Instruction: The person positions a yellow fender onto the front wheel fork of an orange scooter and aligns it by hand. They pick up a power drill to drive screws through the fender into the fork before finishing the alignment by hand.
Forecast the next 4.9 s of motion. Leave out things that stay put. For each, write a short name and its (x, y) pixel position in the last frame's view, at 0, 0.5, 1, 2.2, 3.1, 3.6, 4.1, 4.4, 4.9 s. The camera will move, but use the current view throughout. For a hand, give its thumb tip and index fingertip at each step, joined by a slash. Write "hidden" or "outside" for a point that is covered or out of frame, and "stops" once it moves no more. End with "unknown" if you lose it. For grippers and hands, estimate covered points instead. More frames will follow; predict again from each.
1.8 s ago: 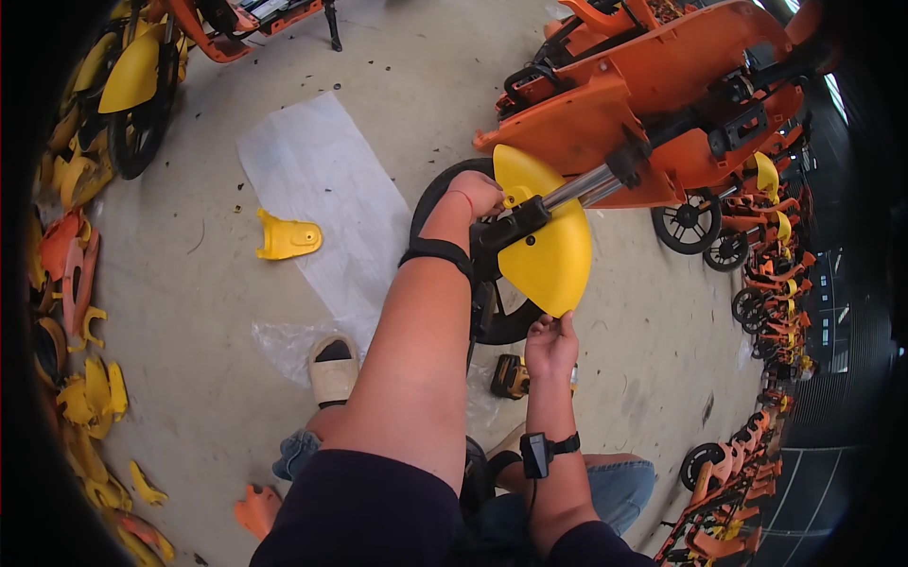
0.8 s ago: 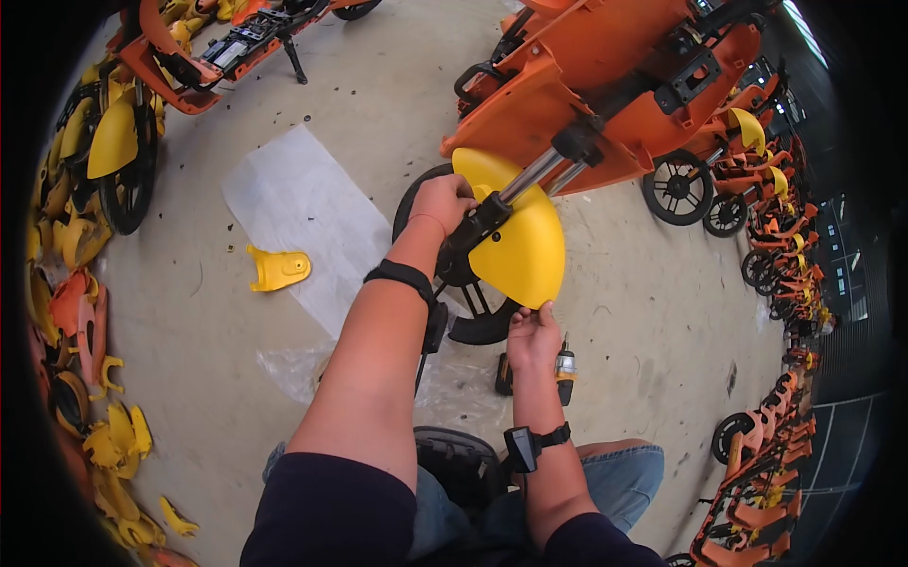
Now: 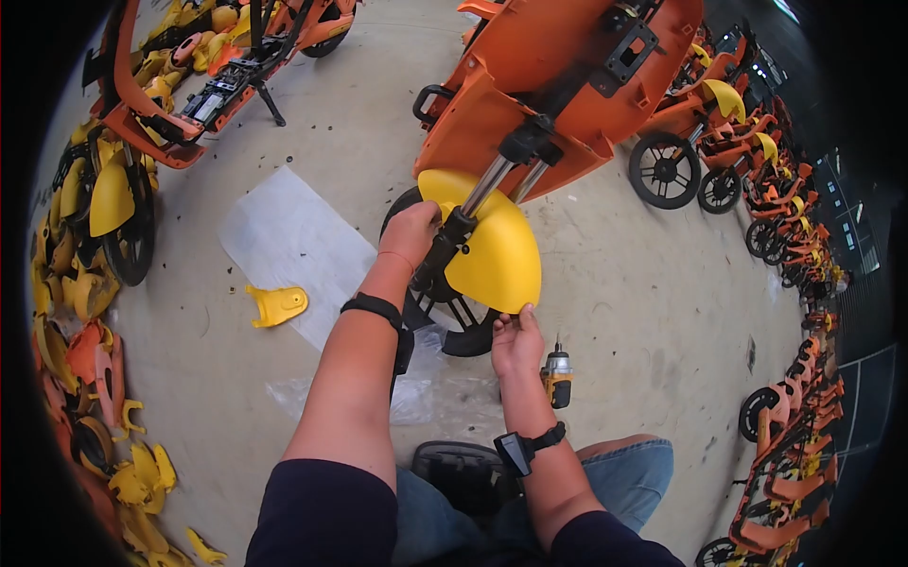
yellow and black power drill: (558, 380) (558, 380) (558, 380) (558, 380) (558, 380) (546, 385) (587, 419) (698, 417) (553, 336)
yellow front fender: (494, 248) (517, 261) (518, 262) (510, 260) (509, 260) (511, 266) (572, 302) stops
left hand: (435, 222)/(433, 217) (428, 223)/(420, 221) (420, 220)/(414, 216) (422, 217)/(413, 218) (426, 215)/(420, 214) (414, 228)/(403, 219) (513, 231)/(492, 225) (619, 412)/(679, 337) (562, 349)/(558, 317)
right hand: (532, 304)/(520, 301) (519, 306)/(505, 304) (514, 300)/(501, 298) (515, 302)/(502, 299) (549, 333)/(578, 325) (534, 380)/(559, 368) (593, 413)/(611, 373) (704, 401)/(700, 364) (661, 363)/(651, 341)

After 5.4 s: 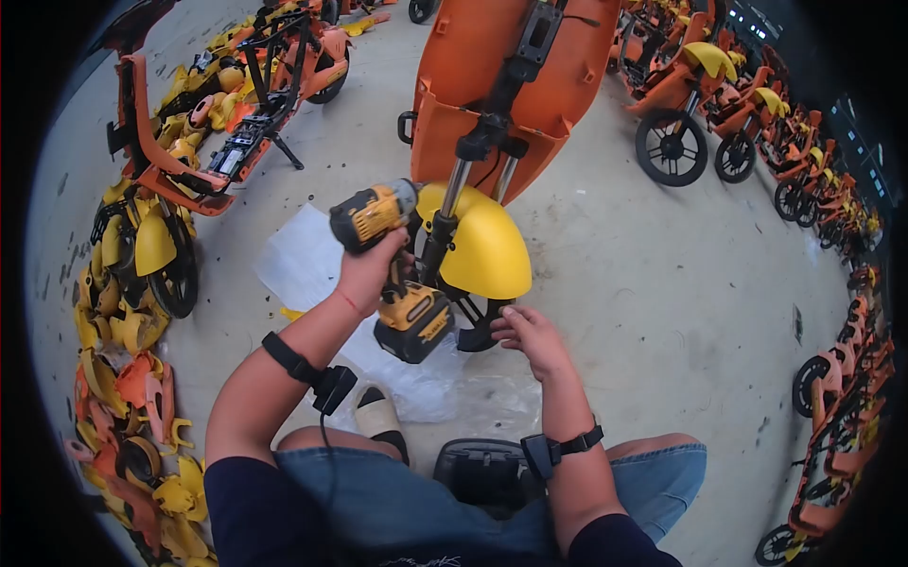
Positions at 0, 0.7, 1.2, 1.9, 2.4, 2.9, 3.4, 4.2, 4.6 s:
yellow and black power drill: (389, 262) (324, 251) (377, 264) (380, 263) (384, 264) (383, 266) (383, 266) (366, 278) (387, 277)
yellow front fender: (482, 245) (449, 216) (437, 210) (434, 209) (431, 209) (423, 216) (420, 216) stops
left hand: (403, 231)/(404, 231) (337, 264)/(335, 252) (393, 271)/(391, 265) (395, 266)/(397, 261) (396, 259)/(401, 256) (399, 256)/(403, 255) (402, 256)/(405, 256) (389, 292)/(388, 284) (412, 288)/(415, 280)
right hand: (506, 310)/(499, 311) (509, 282)/(498, 285) stops

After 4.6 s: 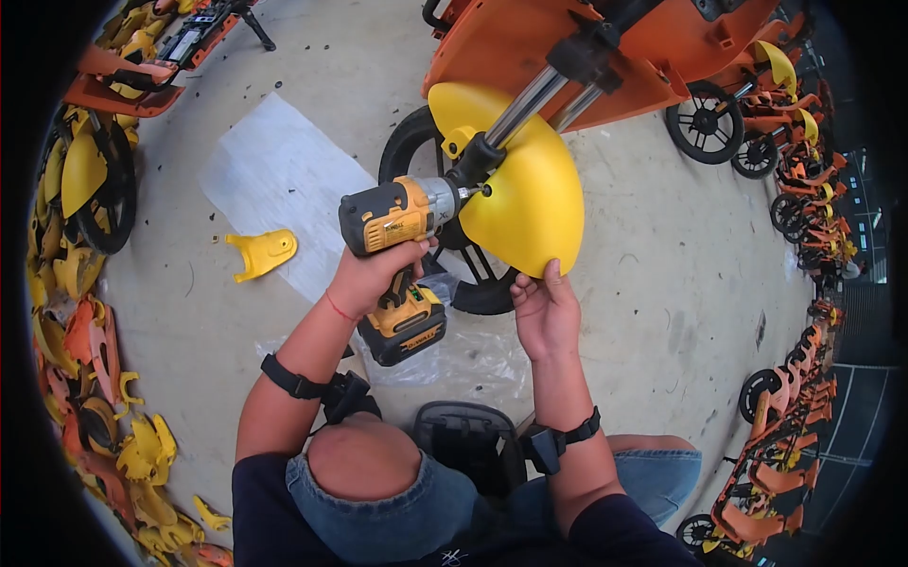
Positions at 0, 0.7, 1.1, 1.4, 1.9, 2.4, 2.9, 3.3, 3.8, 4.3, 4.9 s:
yellow and black power drill: (397, 244) (397, 230) (398, 226) (402, 220) (403, 220) (400, 232) (399, 234) (404, 241) (409, 249) (409, 244) (373, 203)
yellow front fender: (521, 187) (538, 189) (538, 191) (543, 190) (553, 189) (561, 193) (560, 194) (546, 190) (522, 189) (527, 186) (536, 189)
left hand: (423, 248)/(426, 233) (416, 256)/(415, 227) (406, 246)/(418, 192) (406, 240)/(421, 185) (409, 250)/(422, 201) (421, 256)/(422, 232) (424, 248)/(424, 236) (433, 249)/(435, 238) (442, 250)/(445, 243) (435, 250)/(440, 237) (399, 211)/(399, 197)

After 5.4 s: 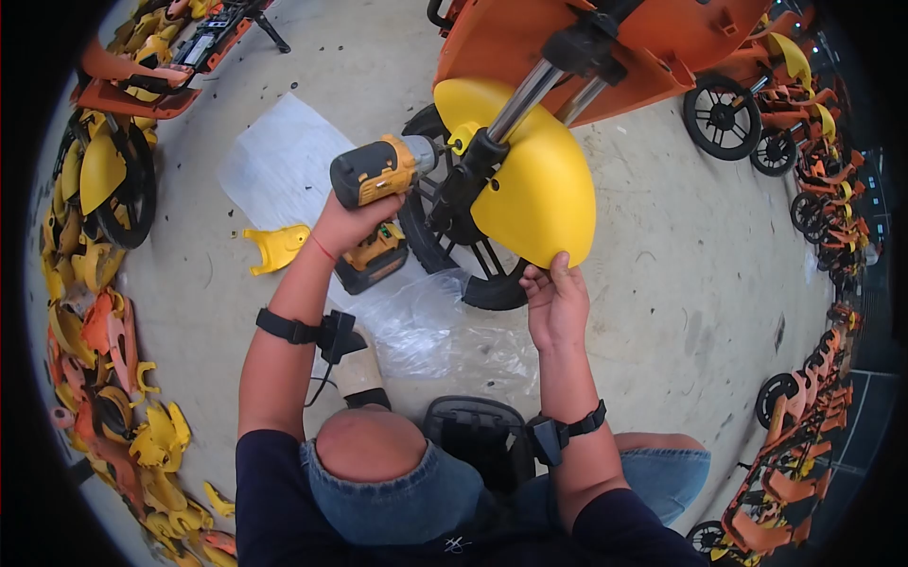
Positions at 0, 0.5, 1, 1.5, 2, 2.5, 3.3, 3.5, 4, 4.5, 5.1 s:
yellow and black power drill: (377, 191) (382, 168) (380, 200) (382, 199) (384, 203) (203, 340) hidden hidden (577, 313) (552, 328) (565, 333)
yellow front fender: (532, 179) (530, 178) (530, 180) (533, 181) (528, 182) (538, 196) stops
black scooter front wheel with fork: (457, 221) (457, 221) (457, 221) (457, 221) (457, 221) (469, 233) (438, 206) (438, 205) (423, 203) stops
left hand: (400, 201)/(400, 190) (385, 189)/(398, 144) (403, 198)/(409, 185) (407, 192)/(409, 187) (408, 203)/(414, 188) (202, 314)/(198, 289) unknown
right hand: (569, 251)/(549, 249) (568, 252)/(550, 249) (567, 251)/(548, 250) (564, 253)/(546, 250) (568, 249)/(547, 247) (515, 293)/(537, 262) (375, 241)/(391, 226) (374, 246)/(376, 231) (493, 349)/(487, 347) (458, 398)/(457, 394) (450, 314)/(445, 319)

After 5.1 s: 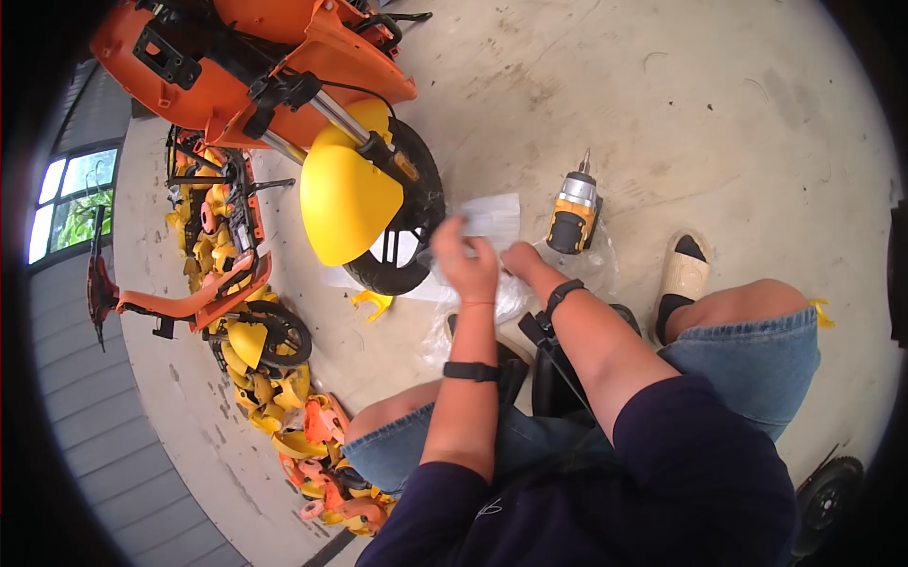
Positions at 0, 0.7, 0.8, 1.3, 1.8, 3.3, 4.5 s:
yellow front fender: (348, 191) (345, 184) (345, 184) (343, 183) (335, 190) (328, 195) (339, 185)
left hand: (467, 238)/(462, 215) (352, 227)/(298, 223) (345, 231)/(292, 224) (342, 236)/(288, 212) stops
right hand: (500, 258)/(504, 263) (401, 214)/(408, 182) (395, 213)/(401, 183) (401, 213)/(405, 188) (556, 351)/(565, 356) (589, 375)/(582, 372) (371, 191)/(376, 184)

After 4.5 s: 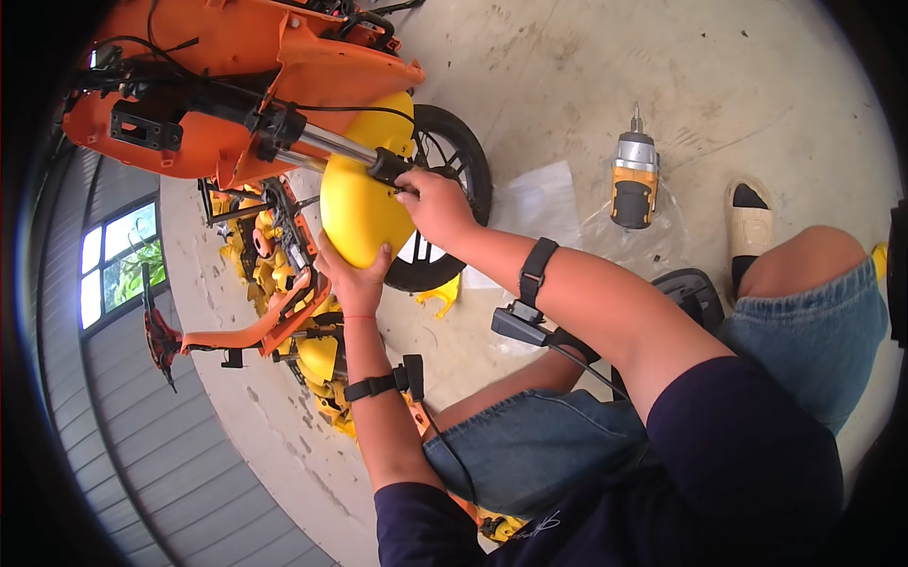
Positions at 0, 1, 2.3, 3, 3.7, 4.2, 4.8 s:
right hand: (401, 195)/(404, 186) (396, 197)/(406, 196) (407, 198)/(406, 195) (424, 168)/(428, 178) (415, 151)/(410, 140) (411, 152)/(413, 147) (411, 150)/(415, 145)

